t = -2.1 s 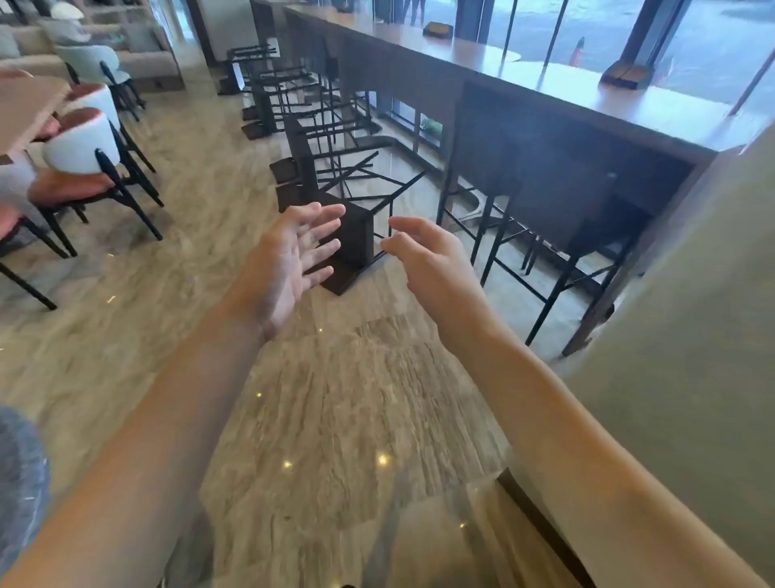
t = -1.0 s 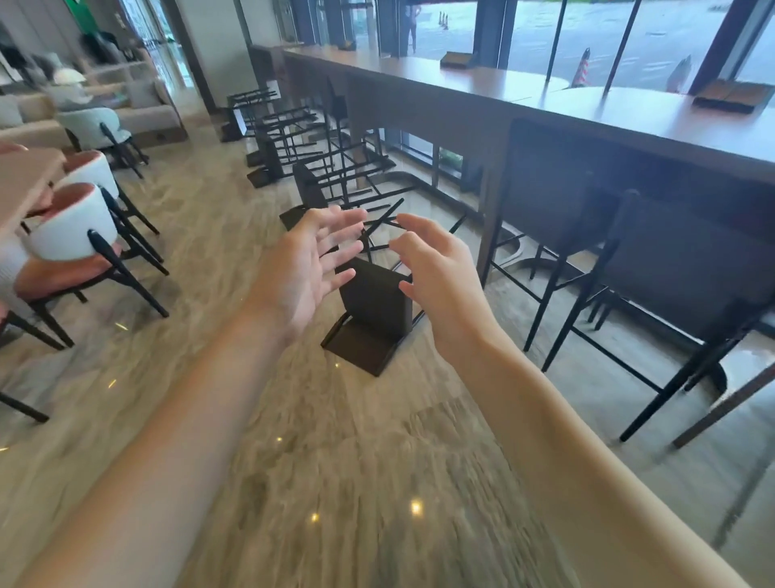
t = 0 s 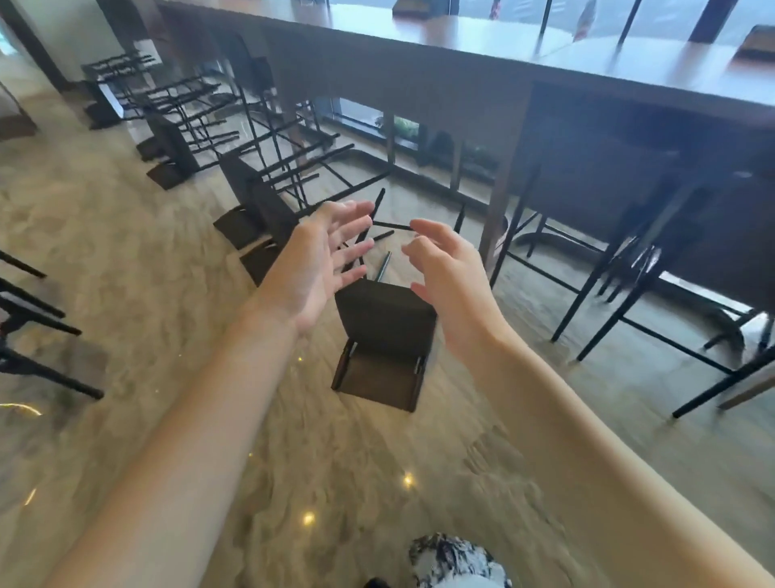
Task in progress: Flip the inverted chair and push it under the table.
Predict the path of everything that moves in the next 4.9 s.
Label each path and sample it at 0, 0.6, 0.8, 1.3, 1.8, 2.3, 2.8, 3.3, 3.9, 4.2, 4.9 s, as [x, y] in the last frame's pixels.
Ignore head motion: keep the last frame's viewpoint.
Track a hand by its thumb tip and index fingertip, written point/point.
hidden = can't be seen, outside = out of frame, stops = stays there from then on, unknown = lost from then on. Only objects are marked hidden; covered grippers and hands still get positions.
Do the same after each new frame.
dark brown bar chair with black legs: [386, 318] [386, 318] [386, 318] [386, 318] [386, 318] [386, 318] [386, 318] [386, 318] [386, 318] [384, 336] [389, 329]
left hand: [356, 205]/[380, 203] [314, 126]/[335, 135] [309, 126]/[325, 133] [344, 159]/[351, 160] [343, 200]/[345, 202] [360, 278]/[363, 272] [363, 328]/[364, 324] [363, 367]/[363, 361] [370, 371]/[365, 365] [371, 373]/[367, 365] [350, 369]/[341, 356]
right hand: [409, 236]/[409, 211] [337, 145]/[345, 133] [333, 138]/[338, 129] [367, 173]/[366, 170] [362, 217]/[358, 212] [373, 284]/[374, 278] [374, 339]/[378, 334] [376, 368]/[385, 366] [393, 377]/[404, 380] [405, 375]/[416, 378] [412, 384]/[424, 390]

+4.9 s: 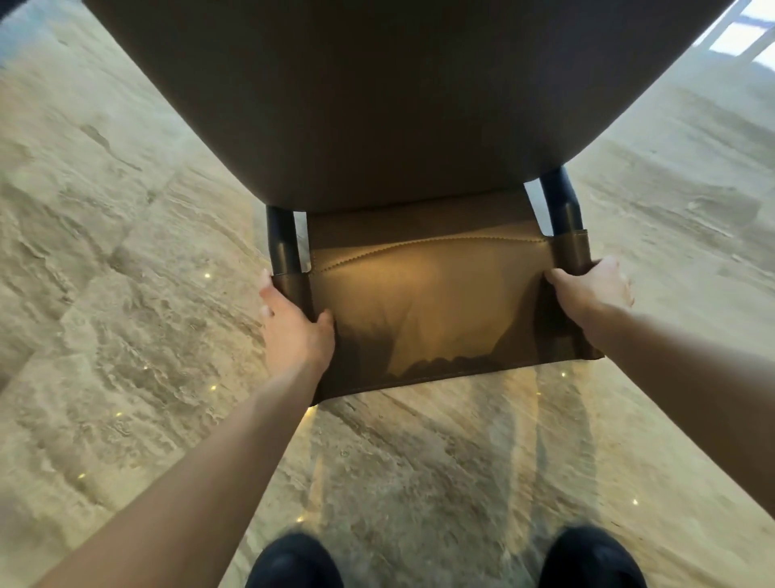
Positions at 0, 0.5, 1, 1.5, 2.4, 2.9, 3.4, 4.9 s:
dark brown bar chair with black legs: [406, 103] [404, 73] hidden hidden hidden hidden hidden hidden
left hand: [326, 311]/[271, 279] [325, 304]/[309, 313] [302, 311]/[268, 324] unknown
right hand: [551, 268]/[586, 272] [546, 271]/[566, 297] [678, 234]/[692, 276] unknown

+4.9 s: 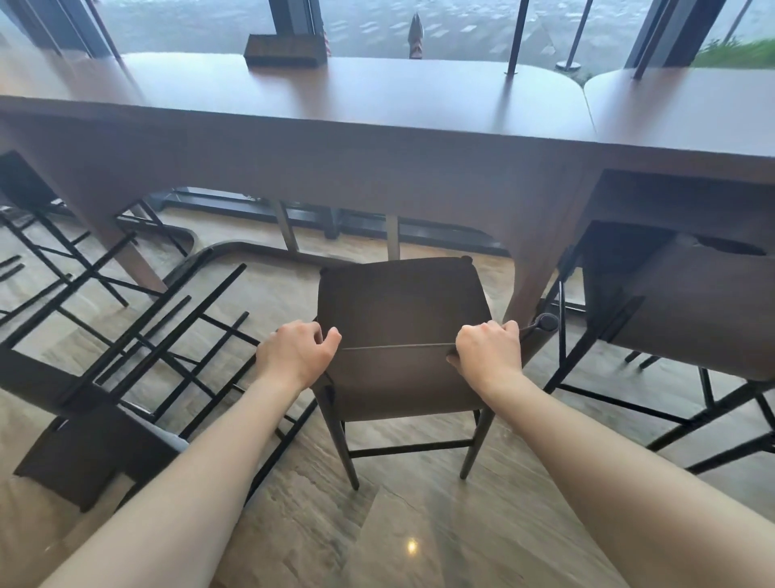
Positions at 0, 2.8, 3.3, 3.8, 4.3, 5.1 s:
dark brown bar chair with black legs: [403, 318] hidden hidden [428, 285] stops

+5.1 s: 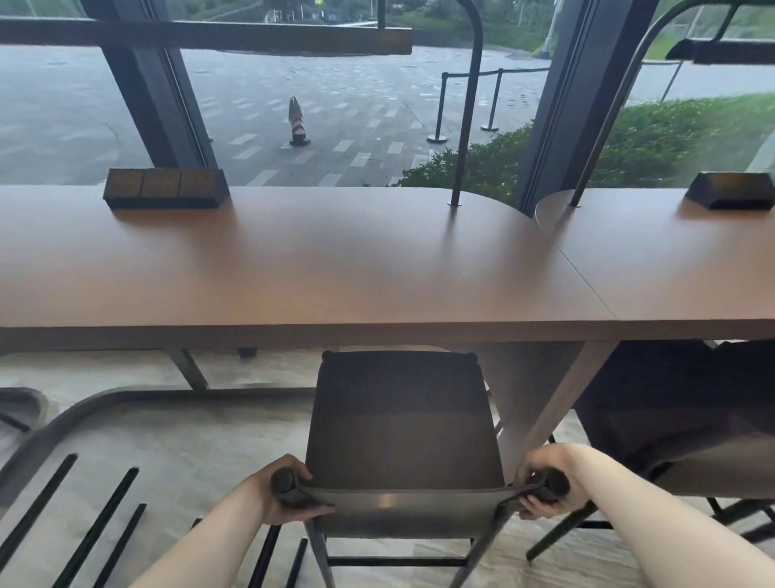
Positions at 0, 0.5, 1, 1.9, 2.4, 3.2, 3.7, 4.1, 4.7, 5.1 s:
left hand: [313, 495]/[319, 490] [382, 438]/[393, 430] [347, 576]/[360, 539] unknown

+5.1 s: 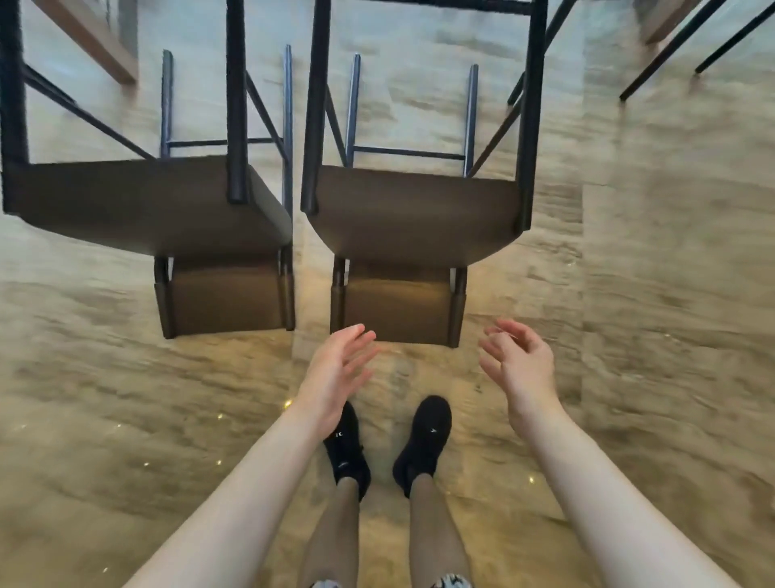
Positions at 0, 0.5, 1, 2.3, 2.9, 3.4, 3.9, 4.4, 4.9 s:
dark brown bar chair with black legs: [412, 218] [412, 218] [412, 218] [408, 231] [442, 76] outside outside outside outside
left hand: [356, 327]/[366, 325] [362, 355]/[361, 349] [363, 357]/[358, 354] [337, 329]/[331, 330] [324, 266]/[311, 279] [308, 106]/[289, 115] outside outside outside
right hand: [492, 334]/[492, 321] [460, 358]/[460, 352] [443, 363]/[452, 358] [465, 346]/[470, 346] [540, 291]/[548, 298] [686, 98]/[698, 55] outside outside outside

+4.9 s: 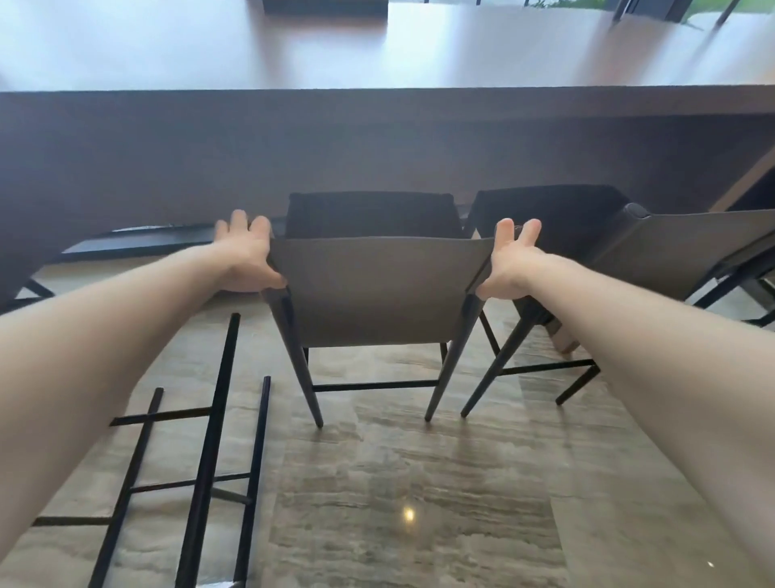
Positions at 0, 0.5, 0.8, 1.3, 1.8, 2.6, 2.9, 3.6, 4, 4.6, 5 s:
dark brown bar chair with black legs: [375, 242] [376, 235] [377, 238] [374, 232] [376, 236] [382, 239] [378, 231] [387, 260] stops
left hand: [284, 281]/[260, 243] [286, 266]/[267, 232] [287, 259]/[271, 223] [255, 235]/[268, 245] [255, 225]/[260, 248] [267, 229]/[270, 251] [348, 218]/[367, 217] [340, 163]/[337, 120] [353, 511]/[336, 370] unknown
right hand: [488, 295]/[500, 223] [482, 278]/[487, 217] [503, 270]/[484, 215] [497, 233]/[483, 237] [512, 227]/[501, 238] [525, 218]/[511, 230] [441, 209]/[420, 201] [411, 169]/[395, 137] [484, 403]/[439, 352] unknown

